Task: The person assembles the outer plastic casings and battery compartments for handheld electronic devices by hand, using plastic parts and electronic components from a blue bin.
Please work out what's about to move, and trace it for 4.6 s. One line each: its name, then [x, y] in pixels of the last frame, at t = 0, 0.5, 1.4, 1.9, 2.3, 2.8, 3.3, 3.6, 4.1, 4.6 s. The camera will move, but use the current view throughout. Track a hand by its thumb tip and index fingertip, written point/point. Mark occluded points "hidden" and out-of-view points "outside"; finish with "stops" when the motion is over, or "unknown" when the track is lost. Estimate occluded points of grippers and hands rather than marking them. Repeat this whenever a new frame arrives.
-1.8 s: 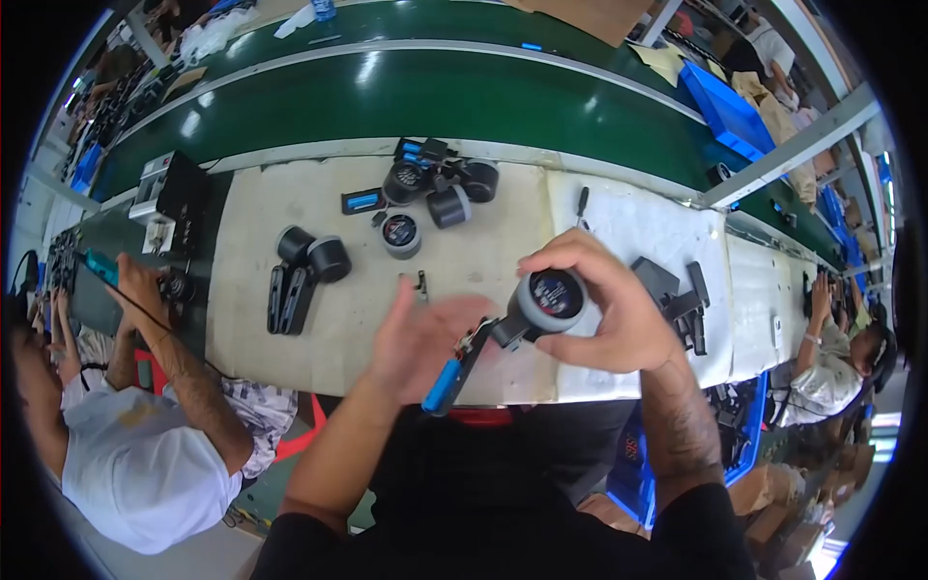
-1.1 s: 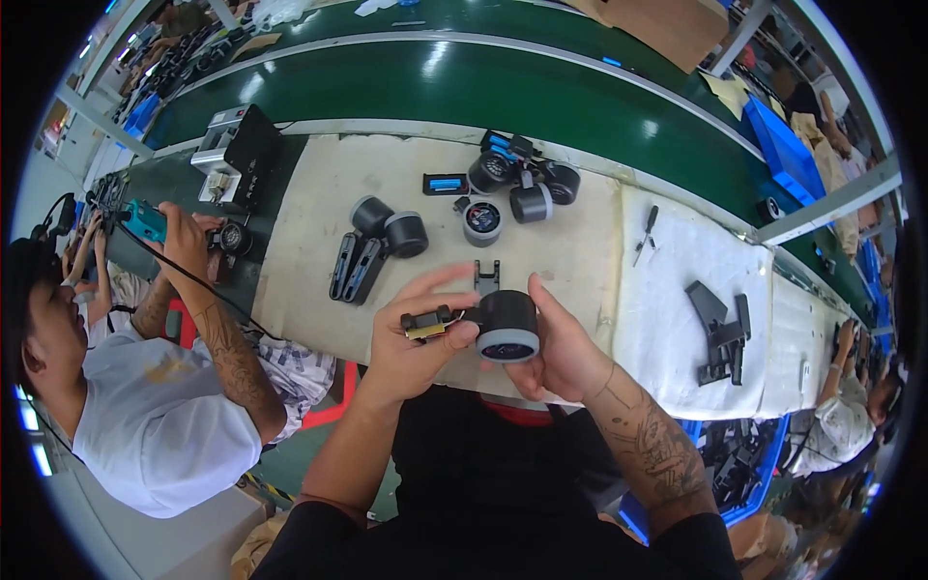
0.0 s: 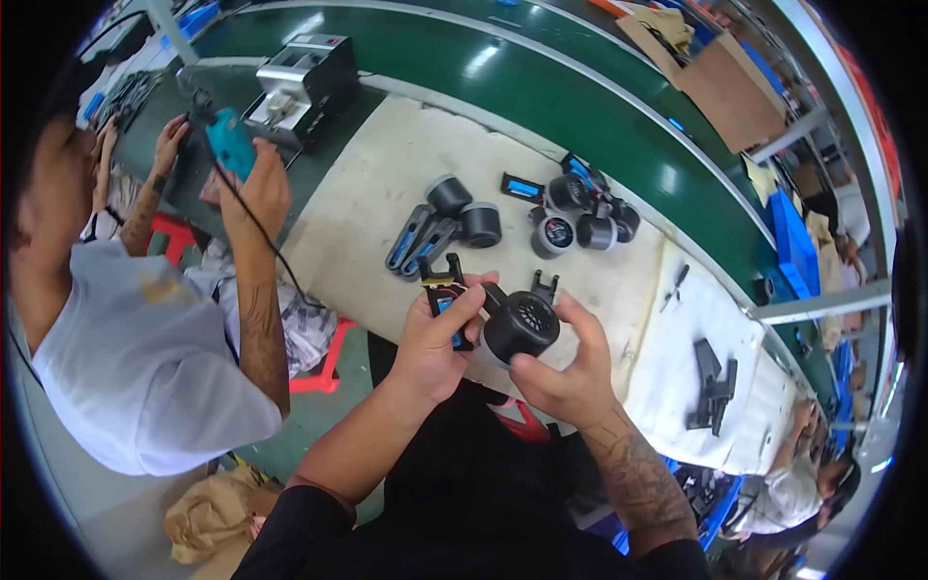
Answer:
black handheld fan with blue battery: [490, 316] [572, 327] [607, 302] [607, 293] [592, 291] [580, 295] [565, 304] [498, 308] [468, 334] [539, 273]
black plastic handle cover: [706, 358] [706, 358] [706, 358] [706, 358] [706, 358] [706, 358] [706, 358] [706, 358] [706, 358] [657, 339]
left hand: [478, 293]/[483, 281] [530, 320]/[540, 310] [581, 321]/[583, 309] [593, 309]/[586, 297] [575, 307]/[578, 300] [574, 315]/[573, 309] [568, 299]/[570, 305] [477, 309]/[491, 306] [443, 329]/[459, 332] [519, 266]/[541, 268]
right hand: [525, 357]/[514, 341] [632, 279]/[601, 289] [645, 283]/[643, 281] [648, 250]/[640, 267] [625, 260]/[631, 277] [604, 265]/[629, 265] [566, 266]/[606, 258] [629, 276]/[635, 265] [698, 349]/[703, 322] [660, 355]/[676, 334]

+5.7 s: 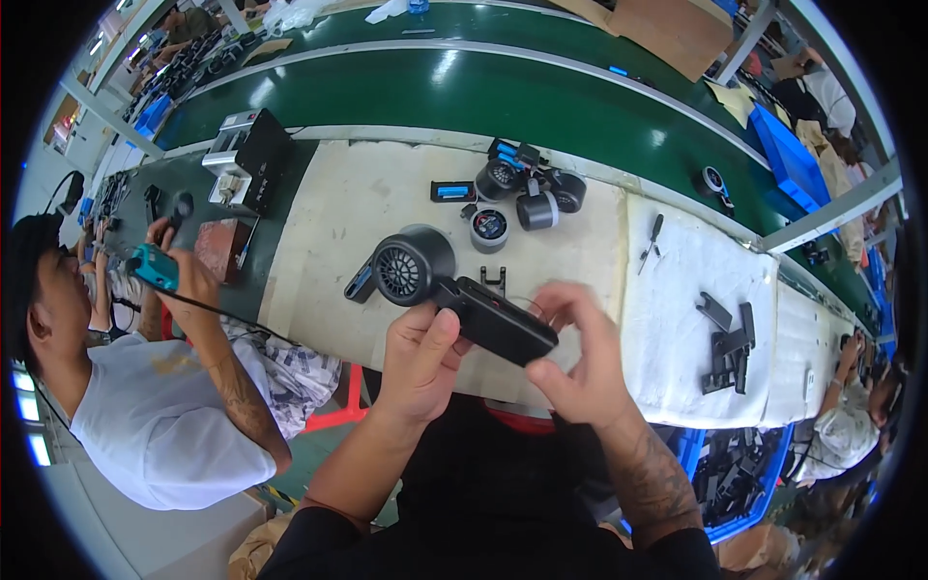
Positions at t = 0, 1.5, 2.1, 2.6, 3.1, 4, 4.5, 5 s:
black handheld fan with blue battery: [454, 294] [367, 278] [361, 262] stops
black handheld fan with blue battery: [715, 184] [689, 175] [486, 405] [432, 447] [426, 416] [544, 317] [594, 314] [573, 313]
black plastic handle cover: [503, 322] [365, 308] [362, 289] stops
left hand: [445, 313]/[473, 296] [375, 315]/[352, 295] [457, 359]/[468, 339] [505, 433]/[510, 436] [502, 415]/[505, 392] [493, 355]/[488, 332] [503, 339]/[510, 328] [502, 331]/[498, 310]
right hand: [516, 353]/[531, 316] [700, 189]/[690, 161] [606, 405]/[582, 323] [539, 429]/[527, 369] [532, 406]/[530, 349] [547, 351]/[526, 325] [562, 358]/[557, 318] [555, 344]/[541, 312]

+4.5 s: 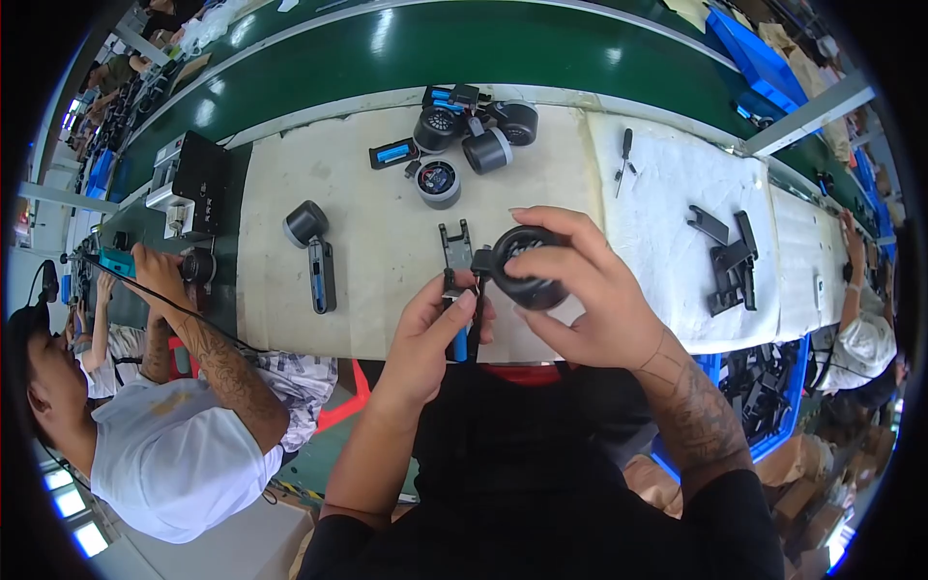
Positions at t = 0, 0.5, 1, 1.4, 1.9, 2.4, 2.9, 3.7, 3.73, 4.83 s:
black handheld fan with blue battery: [496, 281] [493, 290] [497, 262] [497, 260] [458, 256] [397, 279] [403, 296] [409, 268] [414, 266] [359, 296]
black plastic handle cover: [708, 223] [708, 223] [708, 223] [708, 223] [708, 223] [707, 217] [706, 212] [461, 274] [465, 273] [376, 327]
left hand: [471, 298]/[478, 285] [469, 290]/[460, 267] [474, 278]/[471, 264] [474, 279]/[477, 266] [474, 287]/[468, 267] [385, 291]/[412, 289] [408, 304]/[421, 295] [408, 273]/[434, 242] [413, 273]/[440, 244] [378, 311]/[366, 299]
right hand: [539, 308]/[519, 266] [527, 294]/[508, 260] [525, 278]/[523, 197] [535, 261]/[524, 194] [433, 238]/[473, 199] [633, 182]/[636, 166] [713, 226]/[705, 195] [476, 296]/[443, 273] [477, 298]/[445, 274] [511, 311]/[520, 307]

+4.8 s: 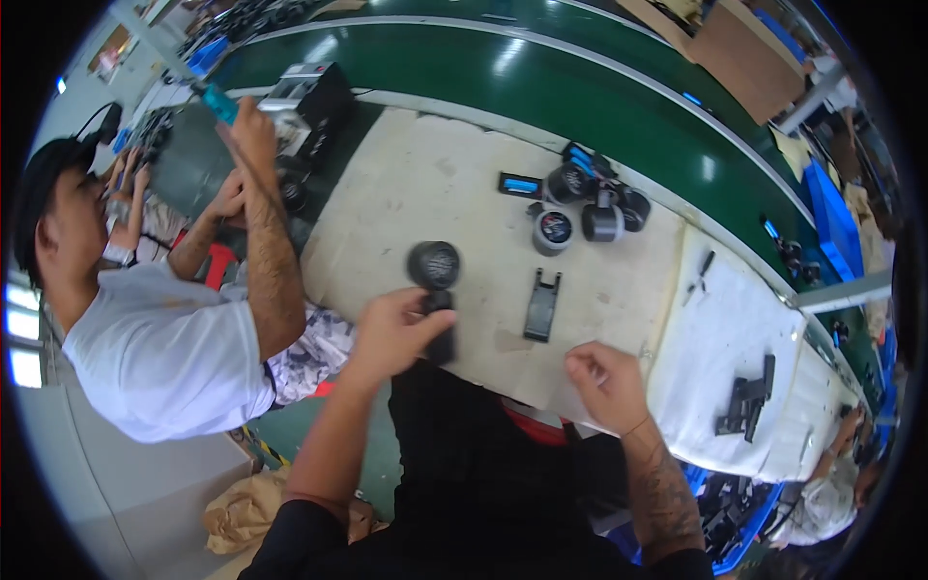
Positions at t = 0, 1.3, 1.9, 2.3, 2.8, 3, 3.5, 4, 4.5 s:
black handheld fan with blue battery: [435, 294] [379, 239] [379, 239] [379, 239] [379, 239] hidden hidden hidden hidden
black handheld fan with blue battery: [784, 245] [771, 216] [549, 465] [547, 426] [625, 379] [605, 352] [565, 343] [610, 365] [627, 358]
black plastic handle cover: [439, 329] [367, 268] [367, 268] [367, 268] hidden hidden hidden hidden hidden
left hand: [448, 316]/[438, 300] [482, 301]/[463, 281] [551, 379]/[586, 433] [552, 429]/[571, 398] [559, 383]/[565, 330] [551, 344]/[547, 302] [512, 301]/[510, 287] [521, 321]/[523, 320] [538, 313]/[536, 294]
right hand: [567, 365]/[574, 364] [789, 224]/[794, 202] [582, 445]/[595, 368] [586, 412]/[593, 357] [604, 359]/[596, 318] [614, 335]/[588, 314] [583, 351]/[581, 322] [610, 315]/[563, 327] [601, 324]/[570, 320]

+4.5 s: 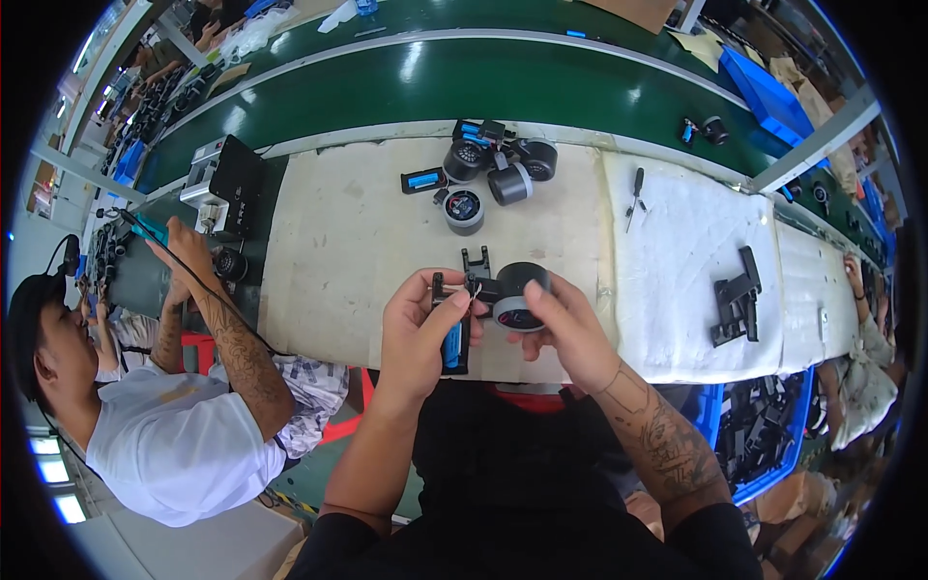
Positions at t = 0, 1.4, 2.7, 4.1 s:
black handheld fan with blue battery: [489, 306] [508, 319] [530, 292] [452, 292]
left hand: [463, 293]/[459, 275] [487, 277]/[493, 268] [528, 323]/[534, 315] [437, 286]/[462, 280]
right hand: [529, 281]/[508, 288] [537, 358]/[550, 277] [546, 282]/[528, 239] [639, 283]/[645, 260]

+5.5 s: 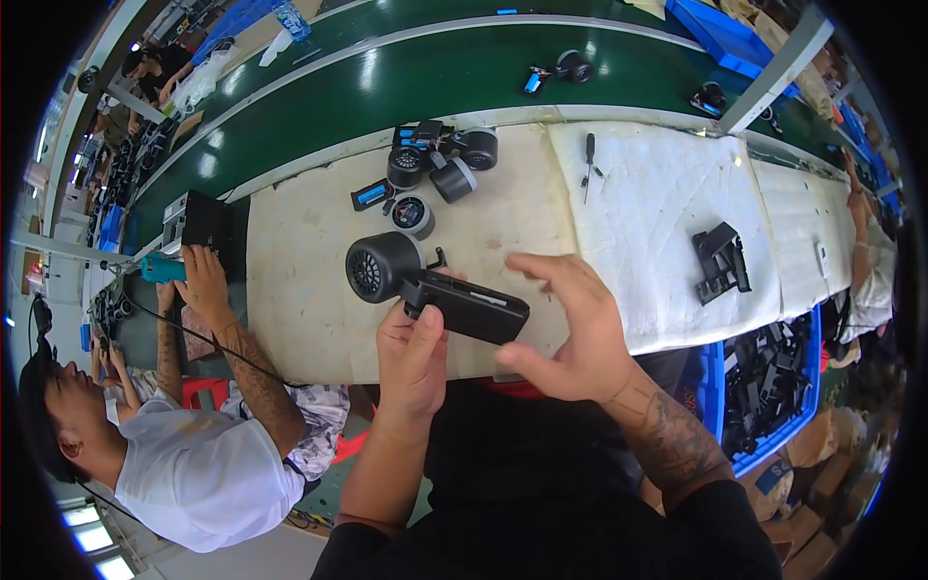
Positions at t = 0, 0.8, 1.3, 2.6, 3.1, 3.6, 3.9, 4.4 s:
black handheld fan with blue battery: [425, 290] [348, 288] [348, 288] [320, 280] stops
black handheld fan with blue battery: [560, 71] [560, 71] [560, 79] [549, 313] [520, 260] [518, 263] [511, 264] [511, 277]
black plastic handle cover: [471, 309] [346, 312] [339, 312] [315, 305] [315, 305] [315, 305] [315, 305] hidden
left hand: [436, 307]/[446, 275] [323, 294]/[358, 290] [365, 296]/[342, 297] [507, 340]/[572, 341] [514, 302]/[467, 264] [495, 293]/[491, 272] [496, 288]/[495, 274] [512, 311]/[475, 256]
right hand: [499, 341]/[506, 284] [461, 253]/[469, 246] [583, 82]/[563, 56] [582, 328]/[530, 235] [552, 280]/[524, 207] [543, 280]/[513, 203] [538, 282]/[510, 204] [520, 276]/[492, 225]

